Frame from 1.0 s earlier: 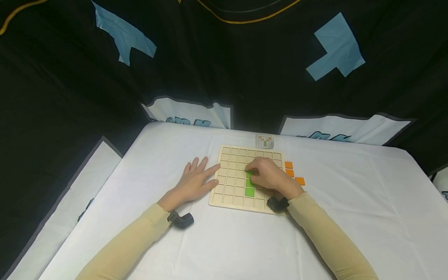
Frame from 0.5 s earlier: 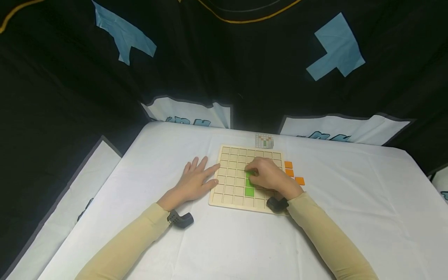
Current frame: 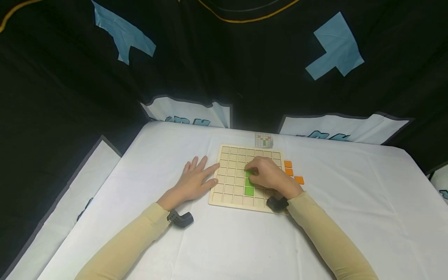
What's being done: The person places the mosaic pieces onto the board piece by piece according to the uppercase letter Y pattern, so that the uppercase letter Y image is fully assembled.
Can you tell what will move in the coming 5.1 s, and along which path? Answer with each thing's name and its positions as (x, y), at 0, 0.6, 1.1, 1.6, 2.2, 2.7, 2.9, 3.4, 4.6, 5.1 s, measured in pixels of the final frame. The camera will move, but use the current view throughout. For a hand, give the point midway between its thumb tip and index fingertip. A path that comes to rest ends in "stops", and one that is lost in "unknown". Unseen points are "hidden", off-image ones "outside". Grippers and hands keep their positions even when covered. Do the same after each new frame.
right hand: (240, 172) (240, 172) (243, 170) (258, 168) (284, 171) (290, 176) (289, 177) (287, 179) stops

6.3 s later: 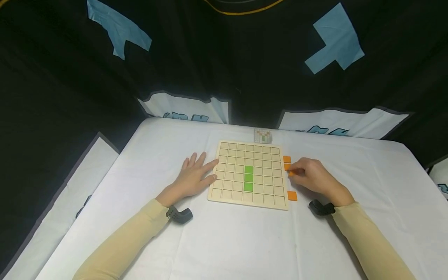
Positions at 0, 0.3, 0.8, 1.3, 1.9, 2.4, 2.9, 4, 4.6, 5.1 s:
orange square mosaic tile: (292, 173) (289, 172) (280, 167) (269, 162) (254, 158) (245, 157) (239, 159) stops
right hand: (281, 174) (277, 172) (269, 167) (258, 162) (244, 159) (236, 159) (230, 160) stops

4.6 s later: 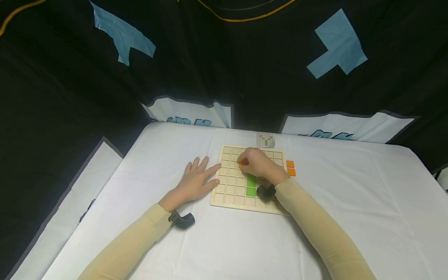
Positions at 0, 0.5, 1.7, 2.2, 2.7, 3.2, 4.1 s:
right hand: (233, 167) (233, 166) (254, 164) (272, 173) (284, 182) (288, 188) (287, 194)

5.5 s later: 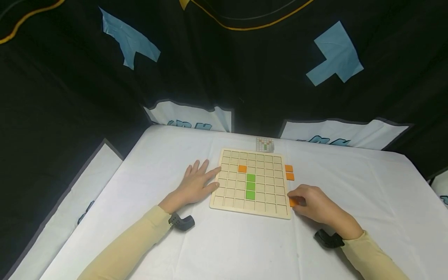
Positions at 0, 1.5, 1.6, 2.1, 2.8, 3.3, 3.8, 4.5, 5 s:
orange square mosaic tile: (293, 203) (294, 202) (294, 202) (294, 201) (294, 196) (288, 186) (272, 169) (253, 160) (241, 158)
right hand: (282, 200) (282, 201) (282, 200) (283, 200) (282, 195) (277, 185) (261, 172) (245, 163) (234, 161)

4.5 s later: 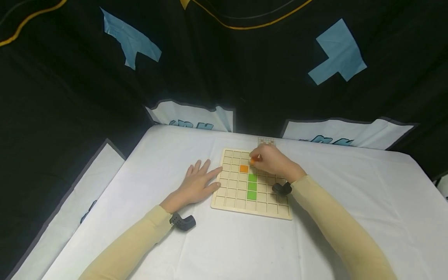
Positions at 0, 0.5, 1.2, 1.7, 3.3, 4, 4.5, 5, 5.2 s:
orange square mosaic tile: (254, 160) (243, 158) (236, 161) (235, 160) hidden (234, 160) stops
right hand: (247, 163) (236, 161) (228, 162) (226, 161) unknown

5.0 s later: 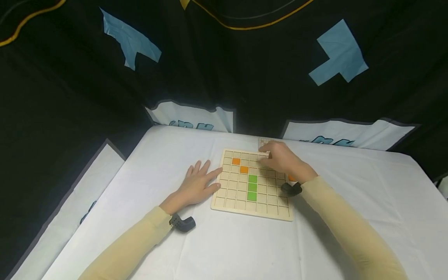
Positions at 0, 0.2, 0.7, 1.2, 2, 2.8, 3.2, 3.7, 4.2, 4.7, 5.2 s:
orange square mosaic tile: (291, 178) (291, 178) (291, 178) (291, 178) (291, 178) (291, 178) (292, 179) (292, 179) (290, 174) (278, 170) (268, 170)
right hand: (251, 155) (264, 153) (284, 160) (286, 169) (285, 176) (282, 177) (282, 178) (282, 178) (279, 174) (267, 170) (258, 170)

